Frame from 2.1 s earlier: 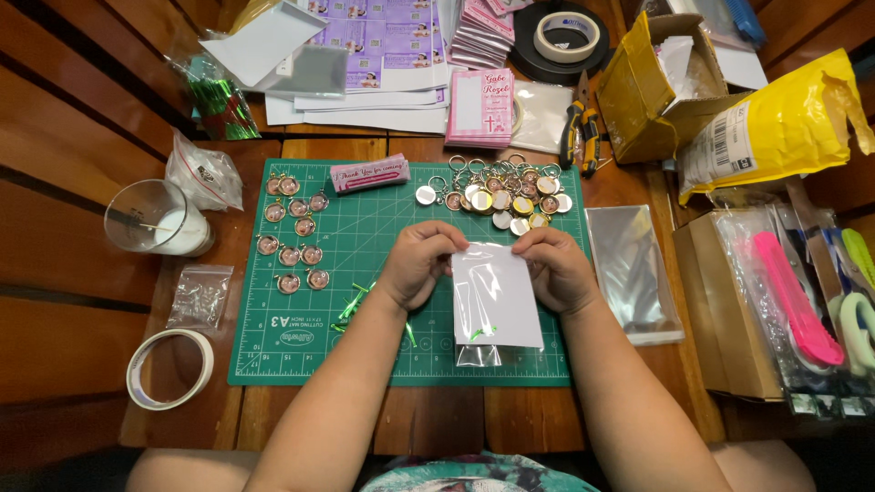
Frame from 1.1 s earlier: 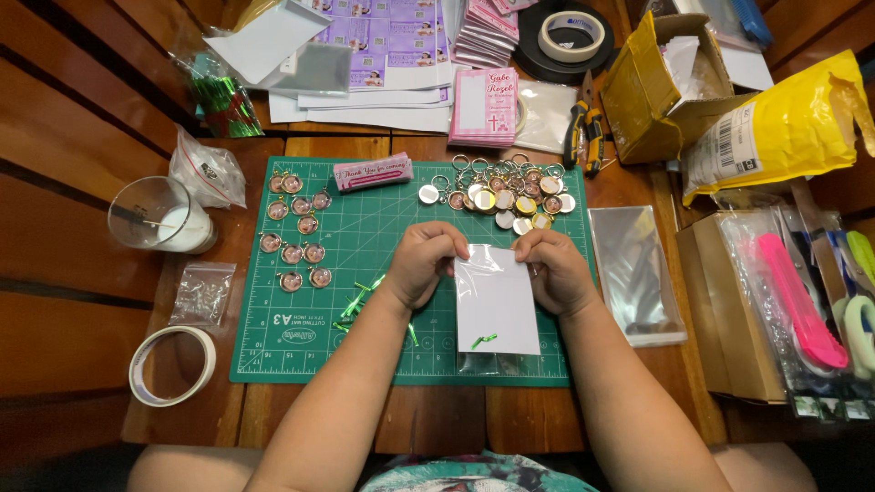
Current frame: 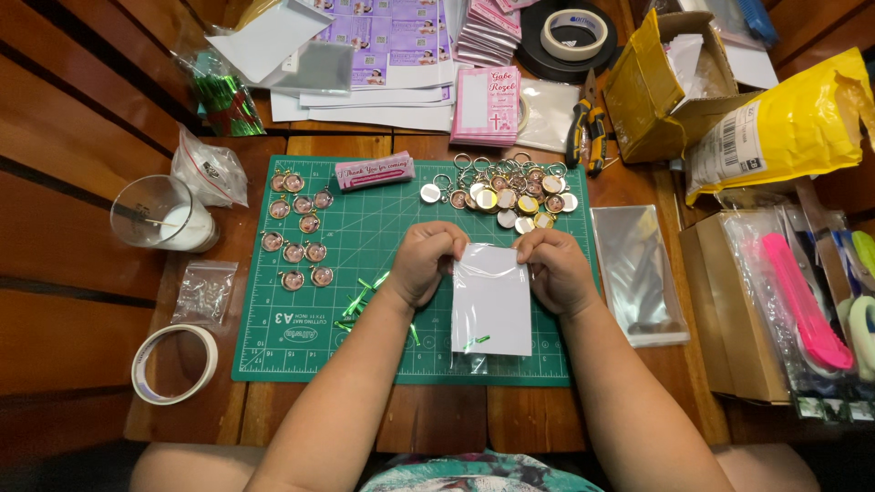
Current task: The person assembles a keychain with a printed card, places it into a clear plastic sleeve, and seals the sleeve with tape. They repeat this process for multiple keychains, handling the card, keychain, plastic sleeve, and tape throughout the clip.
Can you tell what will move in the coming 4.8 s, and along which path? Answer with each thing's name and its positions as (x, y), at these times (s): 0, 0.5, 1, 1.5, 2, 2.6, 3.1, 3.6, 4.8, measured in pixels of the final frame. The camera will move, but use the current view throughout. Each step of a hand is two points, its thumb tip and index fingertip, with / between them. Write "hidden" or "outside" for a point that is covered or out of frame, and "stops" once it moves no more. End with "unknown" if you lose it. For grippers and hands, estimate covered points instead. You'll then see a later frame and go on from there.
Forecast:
clear sleeve with pink card and keychain: (491, 301) (495, 301) (492, 300) (500, 275) (494, 265) (504, 261) (497, 251) (494, 252) (505, 253)
left hand: (458, 251)/(462, 254) (462, 250)/(465, 256) (476, 243)/(461, 261) (497, 246)/(488, 231) (487, 216)/(482, 219) (501, 237)/(491, 229) (466, 217)/(474, 223) (488, 226)/(482, 227) (498, 238)/(492, 209)
right hand: (523, 260)/(520, 256) (525, 259)/(522, 256) (536, 252)/(527, 258) (504, 242)/(513, 213) (524, 221)/(520, 226) (534, 209)/(525, 215) (526, 222)/(523, 231) (526, 224)/(523, 232) (535, 221)/(534, 197)

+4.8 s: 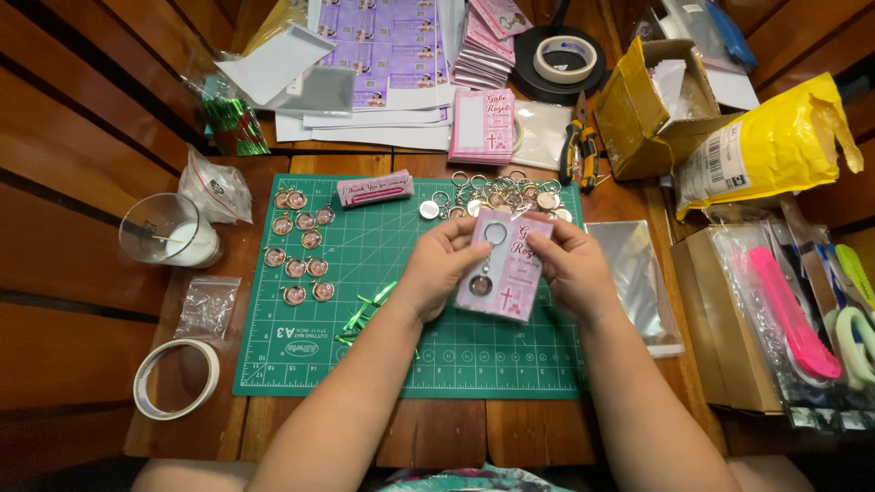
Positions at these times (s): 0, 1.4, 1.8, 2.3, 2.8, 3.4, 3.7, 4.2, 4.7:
clear sleeve with pink card and keychain: (503, 265) (500, 289) (503, 287) (479, 287) (476, 294) (483, 288) (478, 287) (489, 313) (476, 293)
left hand: (496, 251)/(490, 223) (468, 224)/(478, 226) (468, 222)/(475, 225) (459, 213)/(466, 218) (452, 213)/(460, 230) (464, 218)/(477, 224) (471, 235)/(476, 230) (474, 243)/(480, 249) (470, 231)/(474, 219)
right hand: (532, 234)/(531, 212) (525, 239)/(520, 231) (524, 217)/(517, 225) (514, 235)/(508, 228) (511, 227)/(507, 235) (509, 235)/(506, 240) (502, 244)/(505, 239) (512, 261)/(507, 260) (520, 283)/(520, 254)

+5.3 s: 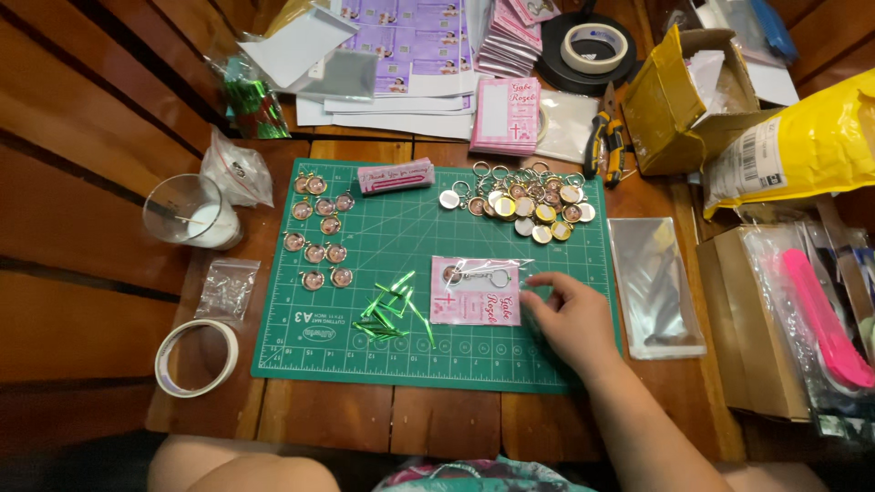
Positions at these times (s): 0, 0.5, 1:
right hand: (523, 299)/(526, 284) (428, 177)/(429, 169) (425, 170)/(416, 171)

